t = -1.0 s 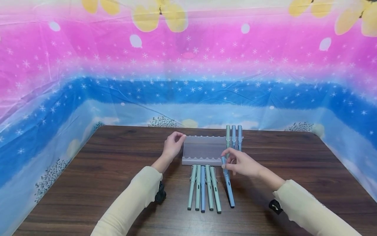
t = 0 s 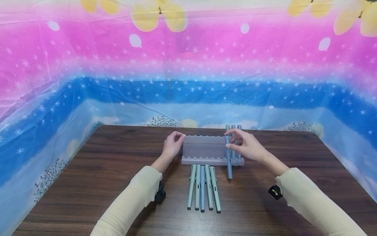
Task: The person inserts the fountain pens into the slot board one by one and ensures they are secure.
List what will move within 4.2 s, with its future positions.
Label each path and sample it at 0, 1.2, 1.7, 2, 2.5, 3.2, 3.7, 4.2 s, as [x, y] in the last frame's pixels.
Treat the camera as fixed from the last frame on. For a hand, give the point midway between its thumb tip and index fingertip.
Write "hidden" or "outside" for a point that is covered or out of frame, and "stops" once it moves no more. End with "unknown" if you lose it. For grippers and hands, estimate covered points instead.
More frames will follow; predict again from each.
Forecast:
blue fountain pen: [229, 157] [226, 141] [224, 143] stops
right hand: [220, 139] [221, 127] [219, 130] stops

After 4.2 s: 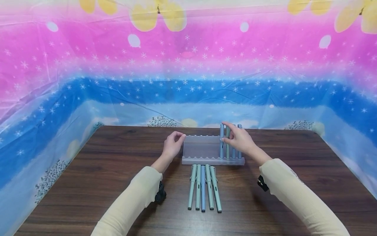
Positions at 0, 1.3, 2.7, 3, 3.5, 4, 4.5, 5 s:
mint green fountain pen: [216, 189] [216, 189] [216, 189] [216, 189] [217, 191] [223, 191] [225, 192] [227, 189]
right hand: [217, 130] [217, 140] [209, 167] [208, 168] [209, 169] [209, 171] [209, 173] [209, 169]

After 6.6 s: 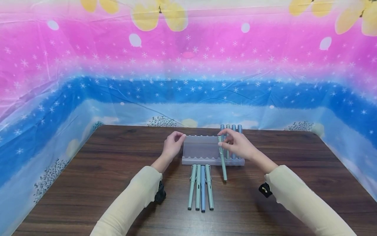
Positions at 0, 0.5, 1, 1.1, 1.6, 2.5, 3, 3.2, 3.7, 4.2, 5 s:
mint green fountain pen: [223, 158] [222, 148] [220, 139] [220, 139] [218, 141] stops
right hand: [213, 139] [214, 130] [214, 123] [215, 122] [213, 126] [210, 130] [210, 131] [210, 130] [211, 130] [212, 128] [211, 143]

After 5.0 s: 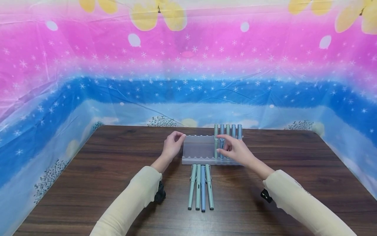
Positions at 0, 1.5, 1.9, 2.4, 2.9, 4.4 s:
mint green fountain pen: [210, 187] [210, 187] [210, 187] [214, 189] [217, 190] [218, 171]
right hand: [211, 142] [206, 168] [205, 167] [206, 169] [205, 170] [208, 150]

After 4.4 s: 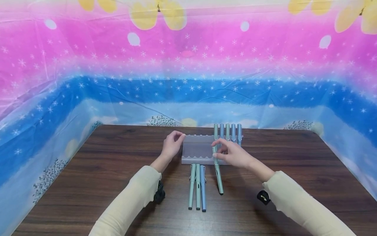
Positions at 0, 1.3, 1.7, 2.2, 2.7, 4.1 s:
mint green fountain pen: [218, 170] [213, 139] [213, 141] [211, 142] stops
right hand: [207, 149] [210, 123] [209, 127] [206, 129] stops

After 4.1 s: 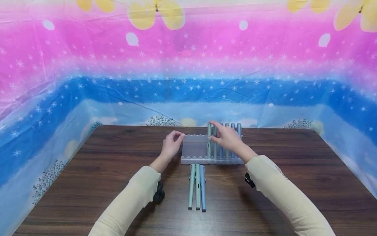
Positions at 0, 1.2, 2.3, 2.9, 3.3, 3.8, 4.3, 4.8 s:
blue fountain pen: [203, 188] [203, 188] [203, 188] [203, 188] [203, 188] [203, 188] [211, 189] [216, 189]
right hand: [204, 129] [203, 149] [201, 162] [200, 165] [198, 166] [197, 167] [202, 168] [202, 169]

